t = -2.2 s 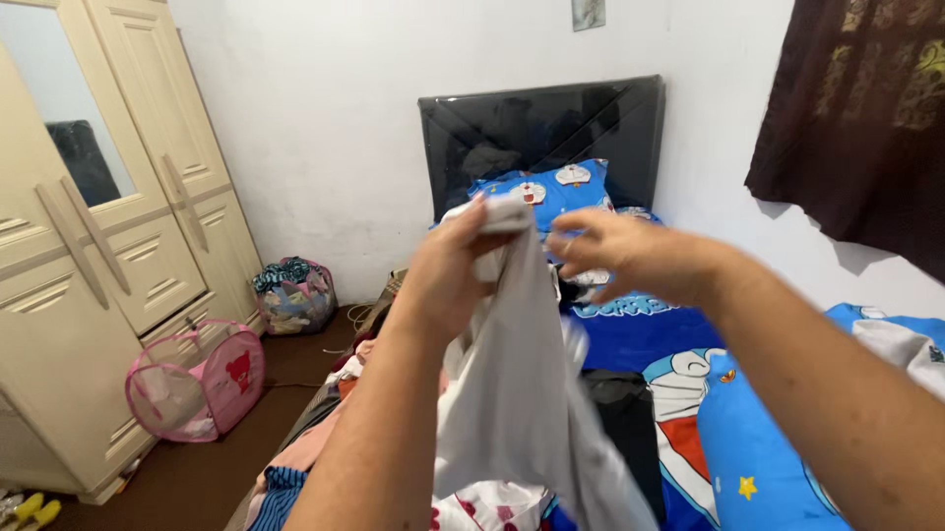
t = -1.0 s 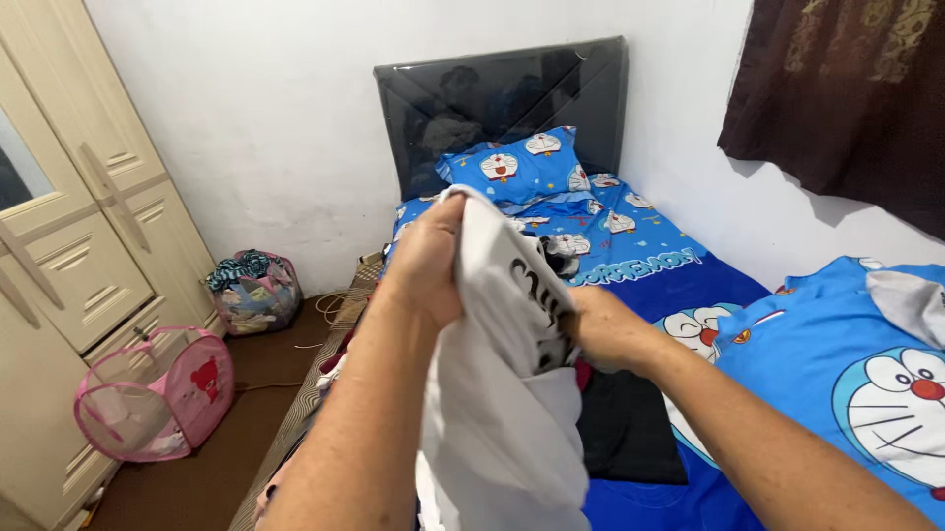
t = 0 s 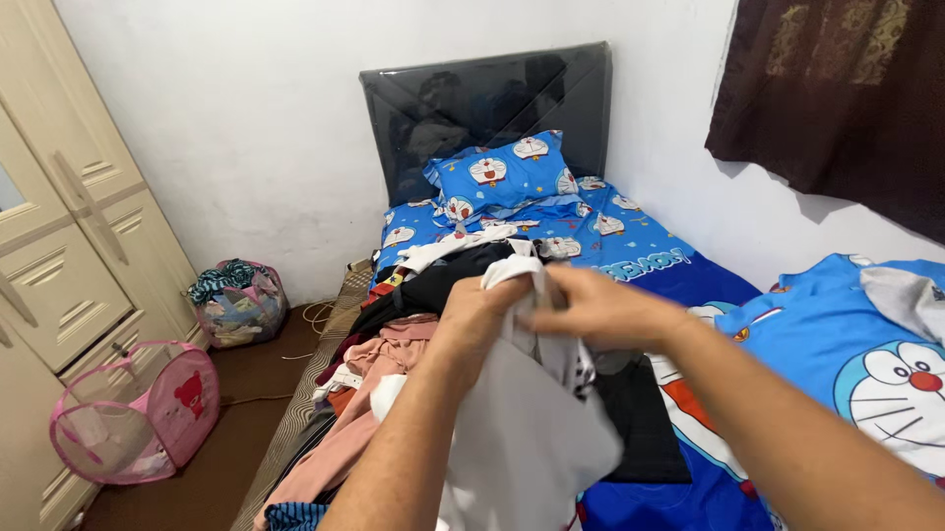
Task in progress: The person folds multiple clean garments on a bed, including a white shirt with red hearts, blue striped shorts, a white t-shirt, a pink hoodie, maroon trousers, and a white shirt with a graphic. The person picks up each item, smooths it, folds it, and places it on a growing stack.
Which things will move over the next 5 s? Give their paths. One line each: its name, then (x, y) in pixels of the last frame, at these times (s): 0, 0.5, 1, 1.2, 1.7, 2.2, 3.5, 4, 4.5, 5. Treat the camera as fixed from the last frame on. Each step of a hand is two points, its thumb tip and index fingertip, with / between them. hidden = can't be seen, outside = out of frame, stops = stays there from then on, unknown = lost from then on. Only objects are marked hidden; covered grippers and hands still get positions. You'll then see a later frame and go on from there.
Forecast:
white Fly Emirates jersey: (524, 413) (541, 408) (557, 375) (556, 387) (502, 368) (616, 386) (564, 351) (510, 368) (614, 285) (551, 530)
left hand: (521, 282)/(529, 289) (510, 307)/(504, 300) (550, 323)/(556, 331) (513, 251)/(522, 254) (369, 150)/(344, 138) (536, 259)/(557, 287) (494, 388)/(489, 350) (467, 147)/(476, 142) (454, 166)/(460, 177) (409, 487)/(389, 510)
right hand: (542, 313)/(540, 302) (550, 247)/(532, 249) (560, 190)/(542, 194) (561, 244)/(560, 247) (570, 296)/(551, 307) (585, 223)/(584, 224) (711, 103)/(669, 101) (590, 317)/(582, 259) (797, 83)/(752, 96) outside

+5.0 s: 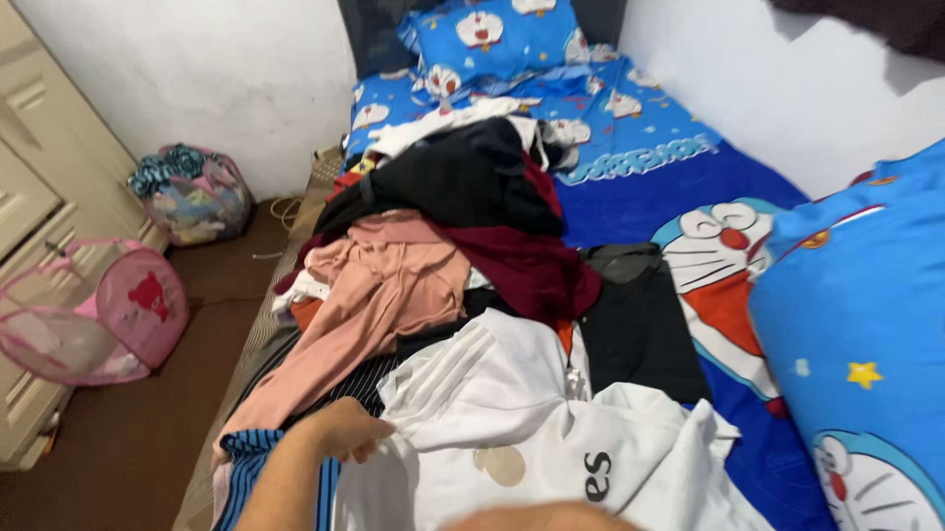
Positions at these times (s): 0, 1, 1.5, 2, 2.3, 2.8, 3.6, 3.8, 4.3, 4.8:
white Fly Emirates jersey: (554, 457) (519, 416) (515, 420) (499, 420) (503, 339) (480, 221) (453, 199) (483, 345) (508, 458) (499, 452)
left hand: (392, 419)/(370, 442) (302, 383)/(300, 398) (306, 411)/(316, 432) (273, 367)/(294, 380) (152, 255)/(194, 271) outside (38, 143)/(85, 134) (182, 403)/(217, 401) outside (330, 441)/(363, 475)
right hand: (501, 511)/(474, 502) (664, 306)/(684, 304) (616, 351)/(639, 342) (630, 370)/(649, 365) (783, 213)/(760, 210) (842, 98)/(816, 115) (841, 116)/(825, 136) (769, 286)/(780, 306) (734, 437)/(749, 429) (416, 444)/(415, 420)

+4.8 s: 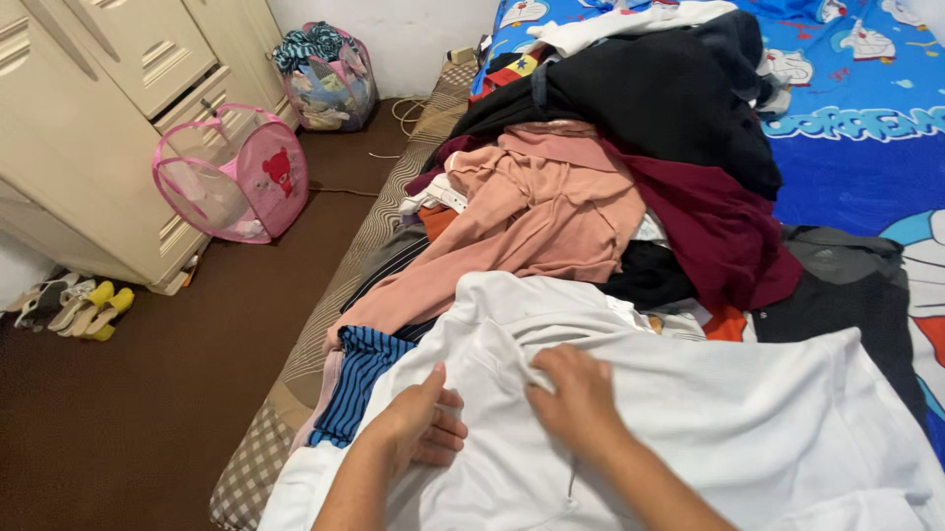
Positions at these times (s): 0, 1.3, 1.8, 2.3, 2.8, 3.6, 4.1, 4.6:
white Fly Emirates jersey: (620, 435) (633, 454) (634, 515) (638, 525) (594, 527) outside outside (505, 513)
left hand: (438, 363)/(460, 405) (456, 310)/(467, 293) (453, 455)/(454, 446) (421, 456)/(411, 457) (658, 473)/(627, 465) (692, 408)/(676, 412) (422, 426)/(410, 423) (405, 425)/(386, 407)
right hand: (528, 396)/(531, 370) (912, 442)/(868, 415) (611, 440)/(618, 435) (617, 496)/(620, 494) outside (838, 448)/(794, 419) (465, 457)/(457, 422) (626, 521)/(636, 498)

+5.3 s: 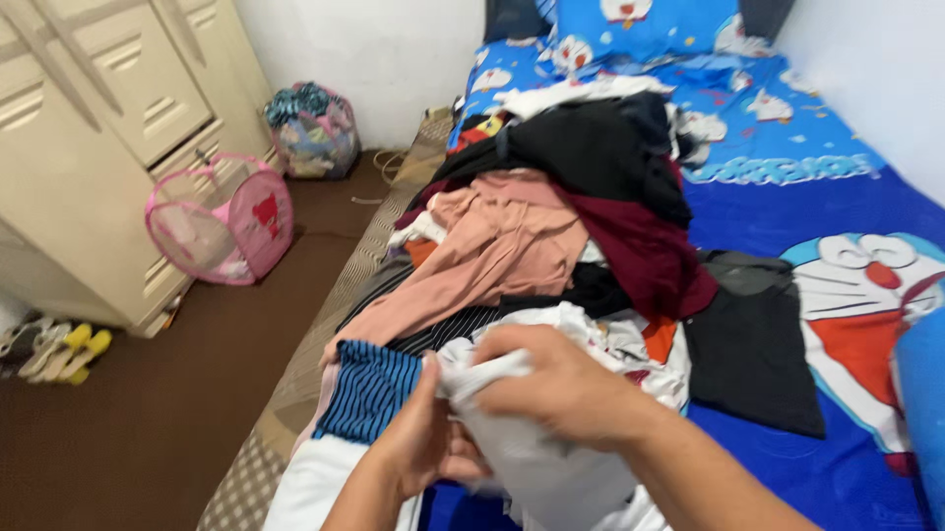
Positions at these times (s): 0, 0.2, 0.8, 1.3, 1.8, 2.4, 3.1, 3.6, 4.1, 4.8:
white Fly Emirates jersey: (546, 465) (511, 359) (724, 291) (718, 345) (703, 348) (736, 338) stops
pink hoodie: (487, 248) (487, 248) (487, 248) (487, 248) (487, 248) (487, 248) (477, 260) (545, 180) outside (823, 225)
left hand: (432, 354)/(486, 402) (427, 299)/(498, 299) (697, 228)/(751, 213) (705, 300)/(691, 281) (687, 297)/(670, 267) (590, 219)/(586, 180) (513, 257)/(501, 248) (576, 116)/(583, 104) outside (717, 7)/(702, 31)
right hand: (501, 406)/(487, 387) (480, 494)/(427, 473) (932, 267)/(837, 251) (781, 353)/(765, 350) (757, 335)/(760, 346) (663, 274)/(679, 248) (574, 274)/(585, 273) (543, 175)/(564, 127) outside outside

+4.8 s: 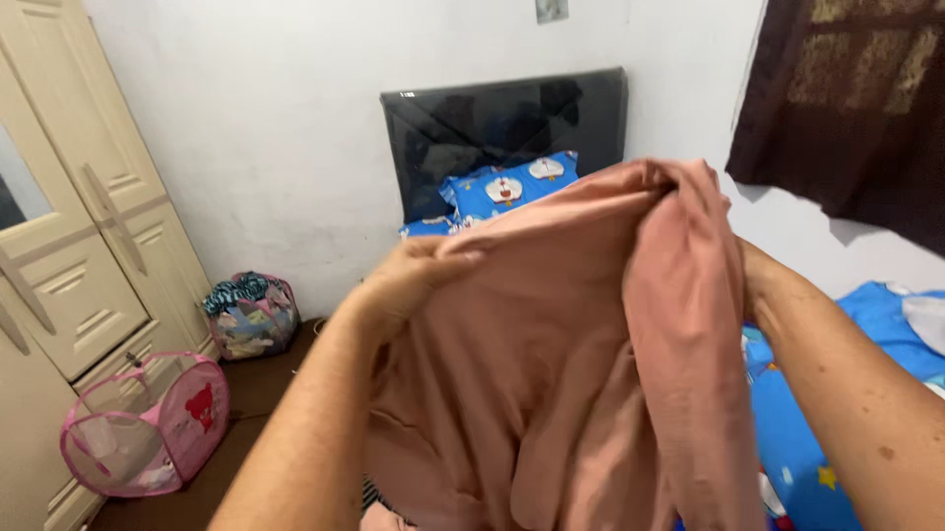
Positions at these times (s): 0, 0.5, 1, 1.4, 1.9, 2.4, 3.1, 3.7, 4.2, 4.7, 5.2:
pink hoodie: (576, 354) (509, 415) (573, 393) (541, 392) (598, 355) (634, 356) (647, 377) (661, 365) (566, 267) (539, 530) outside
left hand: (480, 262)/(486, 263) (490, 228)/(505, 240) (553, 294)/(551, 257) (531, 229)/(544, 223) (498, 243)/(510, 224) (442, 278)/(457, 266) (426, 339)/(429, 332) (467, 471)/(459, 461) (373, 222)/(370, 202) (442, 481)/(404, 470) (371, 521)/(357, 516)
right hand: (650, 229)/(633, 207) (542, 333)/(549, 287) (575, 215)/(545, 219) (562, 209)/(538, 240) (657, 96)/(622, 79) (839, 44)/(811, 21) (737, 189)/(731, 190) (806, 163)/(799, 162) (817, 125)/(789, 129) outside (609, 450)/(621, 457)

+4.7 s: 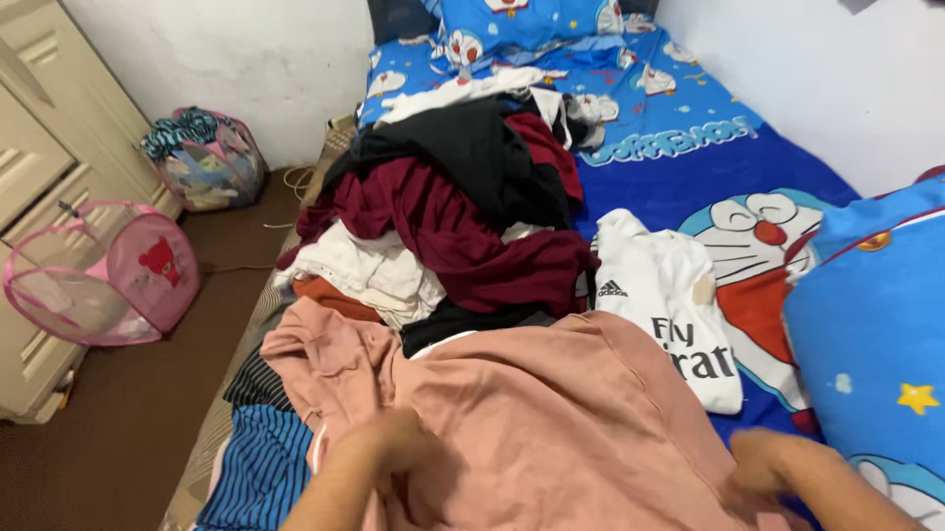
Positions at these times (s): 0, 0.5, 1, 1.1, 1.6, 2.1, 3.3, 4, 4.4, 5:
pink hoodie: (532, 420) (518, 437) (503, 437) (505, 428) (538, 399) (533, 399) outside (499, 382) (511, 399) (495, 395)
left hand: (417, 380)/(372, 364) (340, 411)/(325, 404) (364, 411)/(349, 418) (363, 419)/(354, 420) (290, 384)/(284, 390) (367, 390)/(334, 404) outside outside (338, 499)/(324, 510) (364, 425)/(344, 400)
right hand: (731, 473)/(738, 461) (618, 337)/(630, 343) (584, 324)/(580, 332) (594, 298)/(584, 301) (717, 233)/(705, 236) (724, 323)/(721, 336) outside/(892, 75) (764, 384)/(775, 396) (750, 378)/(768, 386) (526, 315)/(530, 320)

